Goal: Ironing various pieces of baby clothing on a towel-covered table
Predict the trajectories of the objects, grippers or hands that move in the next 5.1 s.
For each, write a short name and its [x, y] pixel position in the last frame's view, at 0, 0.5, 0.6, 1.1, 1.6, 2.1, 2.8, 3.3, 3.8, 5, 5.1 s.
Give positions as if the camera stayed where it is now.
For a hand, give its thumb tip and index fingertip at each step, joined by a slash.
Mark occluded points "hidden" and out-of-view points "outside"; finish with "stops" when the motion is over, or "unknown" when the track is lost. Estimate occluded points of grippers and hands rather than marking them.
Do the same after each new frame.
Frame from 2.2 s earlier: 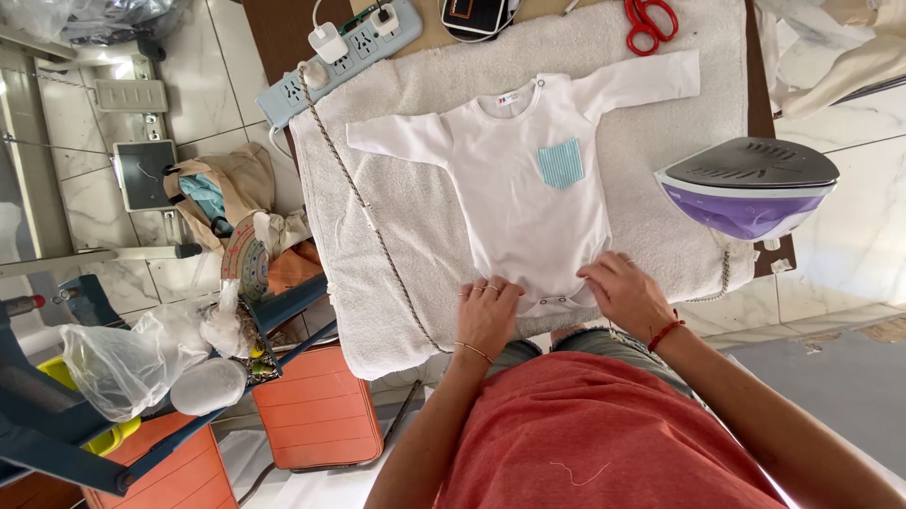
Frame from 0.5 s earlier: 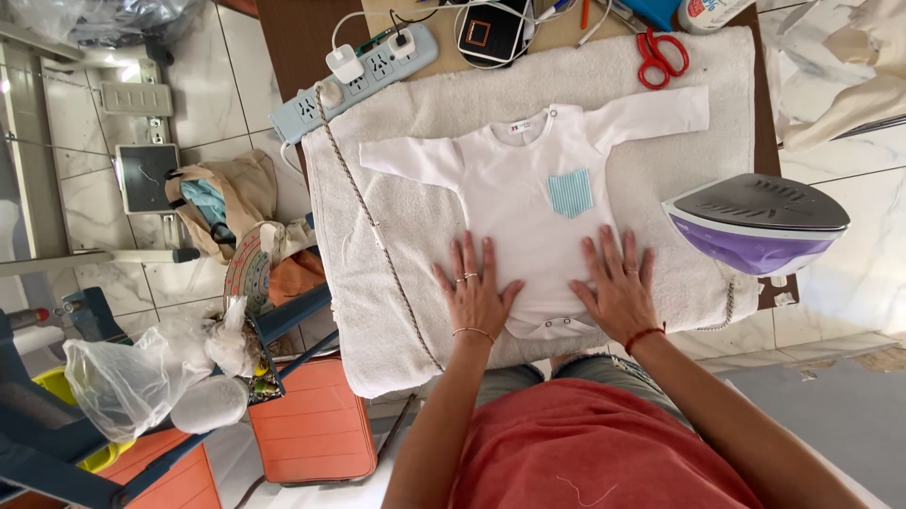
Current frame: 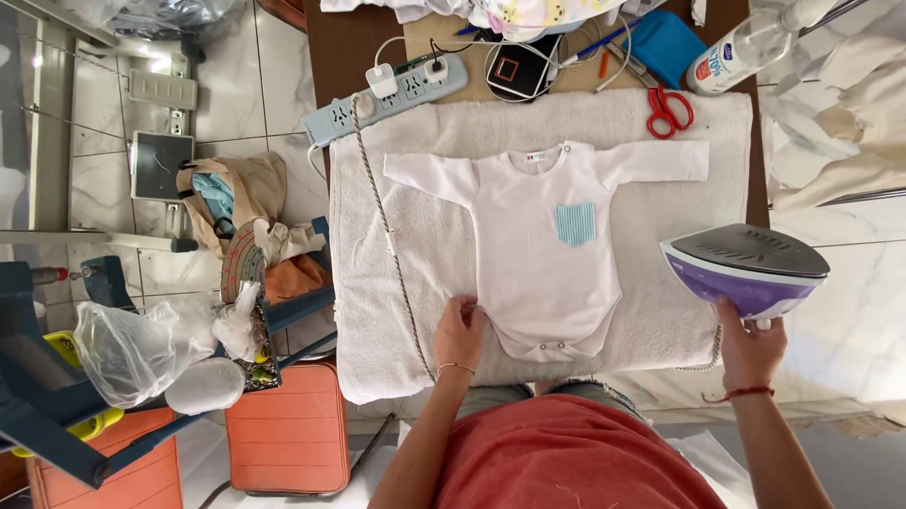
purple and white iron: [746, 270] [588, 262] [571, 253] [565, 261] [562, 254] [547, 260] [502, 256] [499, 219] [505, 206] [511, 236] [519, 266]
right hand: [720, 299]/[745, 296] [596, 265]/[610, 269] [566, 251]/[587, 264] [563, 256]/[584, 276] [560, 246]/[580, 268] [542, 254]/[561, 271] [487, 255]/[512, 264] [481, 215]/[505, 228] [488, 202]/[511, 211] [486, 231]/[511, 244] [495, 267]/[523, 276]

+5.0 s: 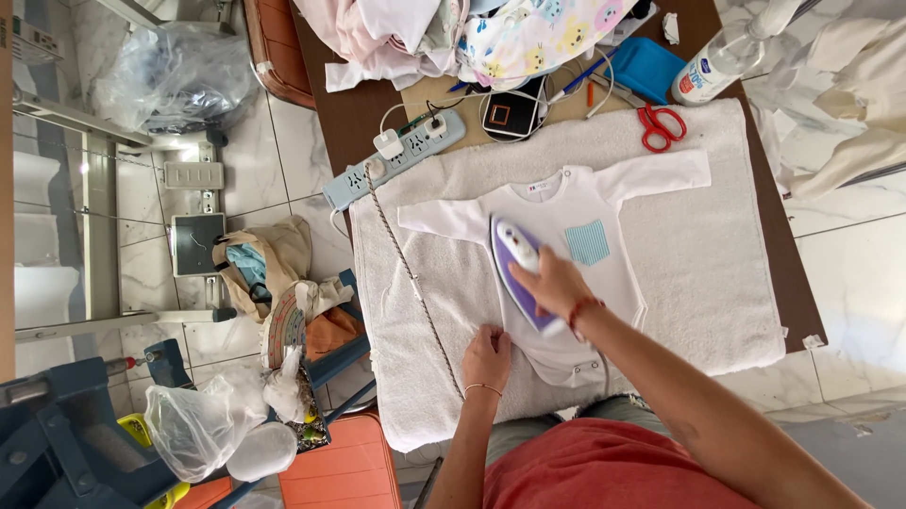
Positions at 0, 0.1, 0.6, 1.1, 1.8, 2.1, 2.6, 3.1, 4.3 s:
purple and white iron: [524, 271] [536, 300] [592, 262] [580, 323] [591, 223] [595, 228] [602, 250] [594, 269] [555, 293]
left hand: [507, 336]/[501, 338] [507, 335]/[500, 338] [509, 336]/[503, 340] [489, 343]/[486, 337] [488, 333]/[488, 327] stops
right hand: [500, 269]/[526, 277] [514, 302]/[543, 306] [579, 268]/[614, 265] [570, 349]/[592, 332] [590, 205]/[594, 232] [596, 209]/[602, 235] [604, 230]/[604, 255] [583, 263]/[595, 280] [537, 294]/[556, 308]

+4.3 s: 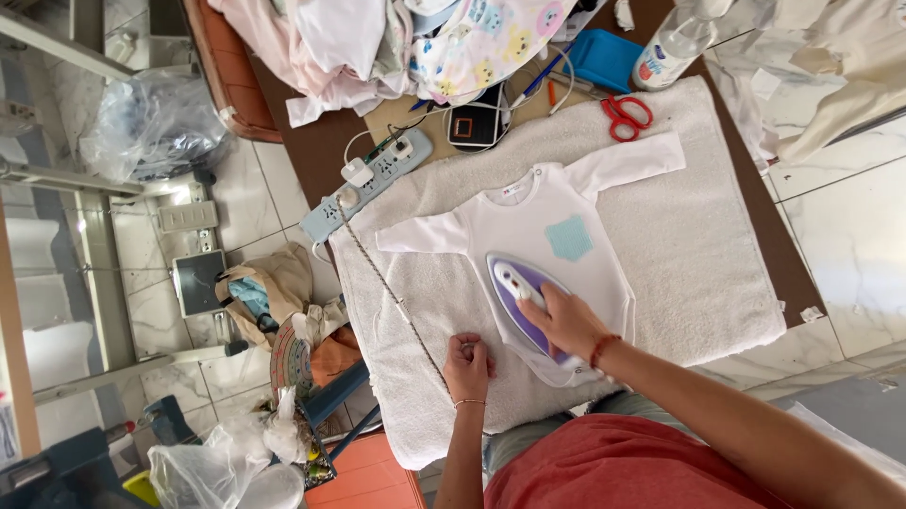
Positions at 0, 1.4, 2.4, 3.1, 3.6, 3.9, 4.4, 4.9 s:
white baby bodysuit with teal striped pocket: [546, 257] [555, 280] [499, 318] [500, 320] [506, 322] [495, 323] stops
purple and white iron: [534, 305] [697, 266] [730, 261] [730, 261] [724, 268] [677, 273] [624, 270] [579, 260]
left hand: [480, 346]/[477, 341] [525, 339]/[507, 335] [570, 308]/[577, 261] [576, 309]/[565, 250] [656, 314]/[674, 279] [545, 246]/[536, 243] [527, 245]/[513, 245] [530, 240]/[514, 245]
right hand: [514, 309]/[537, 319] [683, 255]/[710, 274] [657, 266]/[647, 247] [660, 275]/[663, 267] [717, 255]/[750, 242] [663, 279]/[664, 249] [605, 283]/[601, 253] [548, 243]/[566, 222]

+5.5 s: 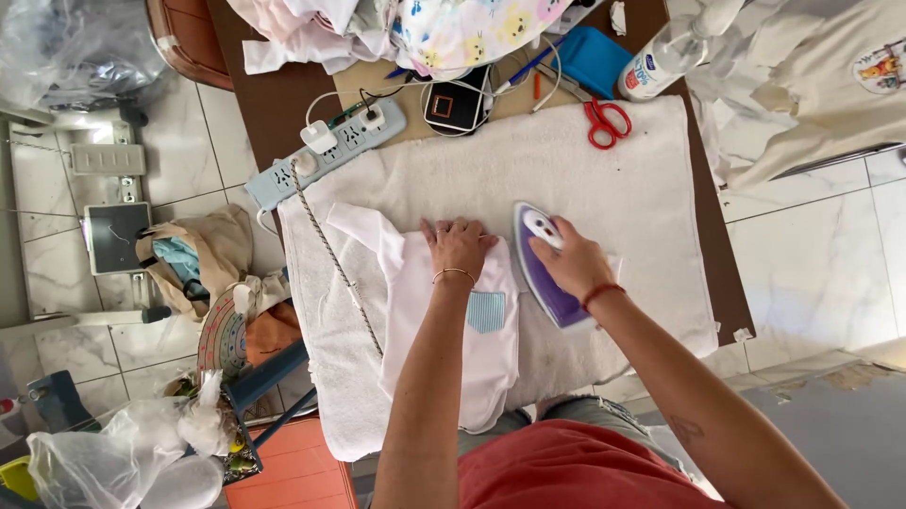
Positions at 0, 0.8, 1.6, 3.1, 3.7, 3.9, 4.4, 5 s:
white baby bodysuit with teal striped pocket: [456, 318] [456, 318] [453, 322] [503, 353] [499, 361] stops
purple and white iron: [552, 263] [609, 238] [636, 217] [536, 247] [516, 253] [518, 270] [497, 268] [510, 282]
left hand: [494, 237]/[478, 239] [496, 240]/[478, 241] [559, 296]/[537, 283] [447, 247]/[450, 229] [420, 250]/[420, 230] [421, 258]/[422, 238] [419, 258]/[421, 237] [405, 257]/[410, 233]
right hand: [528, 238]/[547, 222] [600, 209]/[623, 202] [624, 191]/[646, 176] [519, 283]/[498, 249] [494, 291]/[474, 262] [498, 307]/[475, 282] [470, 293]/[460, 260] [490, 320]/[467, 291]

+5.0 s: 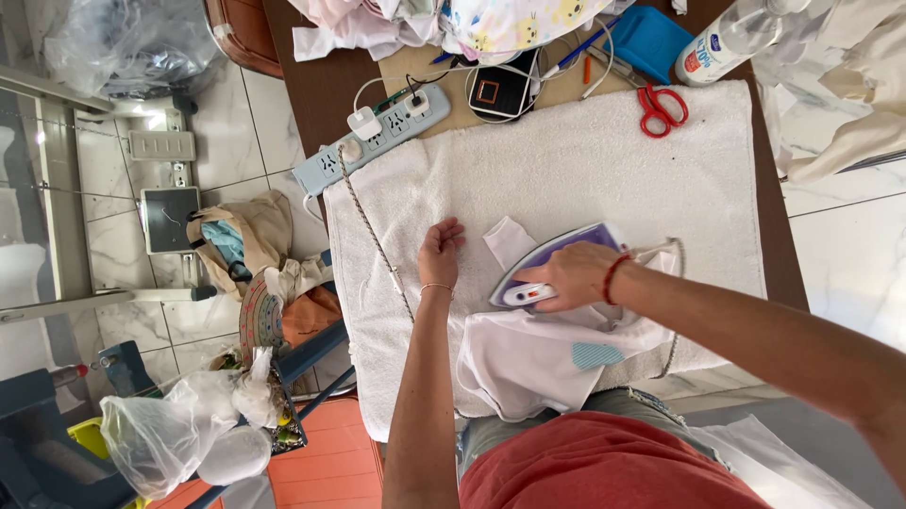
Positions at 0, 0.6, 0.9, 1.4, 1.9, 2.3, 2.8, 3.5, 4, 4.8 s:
white baby bodysuit with teal striped pocket: [545, 353] [545, 353] [552, 350] [591, 333] [549, 266] [538, 320] [532, 311] stops
purple and white iron: [558, 271] [603, 225] [628, 167] [645, 180] stops
left hand: [449, 243]/[454, 220] [478, 237]/[474, 230] [522, 249]/[499, 237] [526, 313]/[520, 287] [493, 334]/[497, 340] [498, 398]/[510, 393] [495, 348]/[487, 336] [541, 329]/[528, 314] [537, 330]/[541, 318] [515, 407]/[486, 361]
right hand: [538, 308]/[514, 279] [581, 228]/[579, 193] [598, 175]/[625, 113] [639, 219]/[691, 230] unknown

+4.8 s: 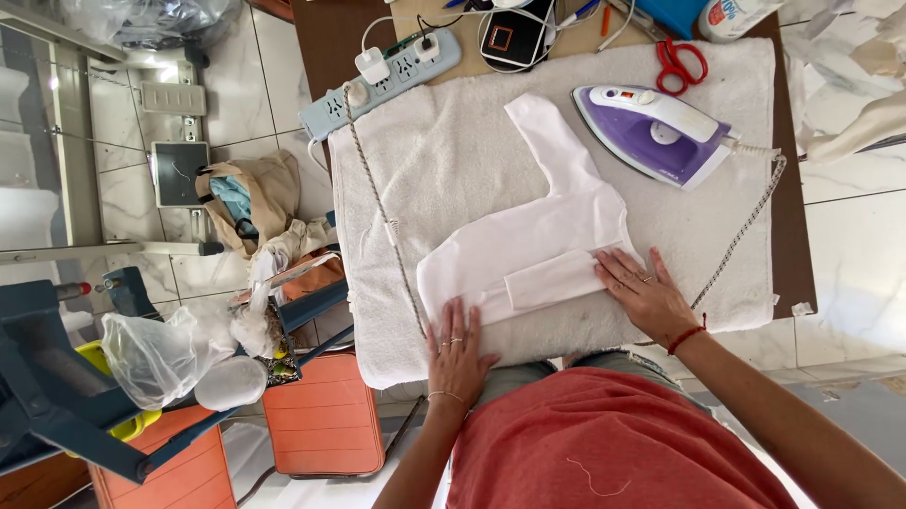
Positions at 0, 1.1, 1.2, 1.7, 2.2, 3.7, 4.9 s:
white baby bodysuit with teal striped pocket: [527, 254] [525, 248] [527, 244] [541, 248] [531, 248] [545, 241] [549, 262]
purple and white iron: [654, 131] [654, 131] [654, 131] [654, 131] [649, 122] [734, 181] [734, 181]
left hand: [504, 354]/[477, 306] [573, 312]/[568, 311] [543, 276]/[536, 270] [468, 244]/[462, 231] [437, 244]/[428, 254] [464, 238]/[457, 224] [591, 220]/[584, 203]
right hand: [607, 289]/[591, 266] [614, 284]/[621, 277] [602, 224]/[601, 208] [583, 173]/[583, 170] [629, 117]/[643, 78] [647, 154]/[660, 123] [610, 253]/[614, 238]

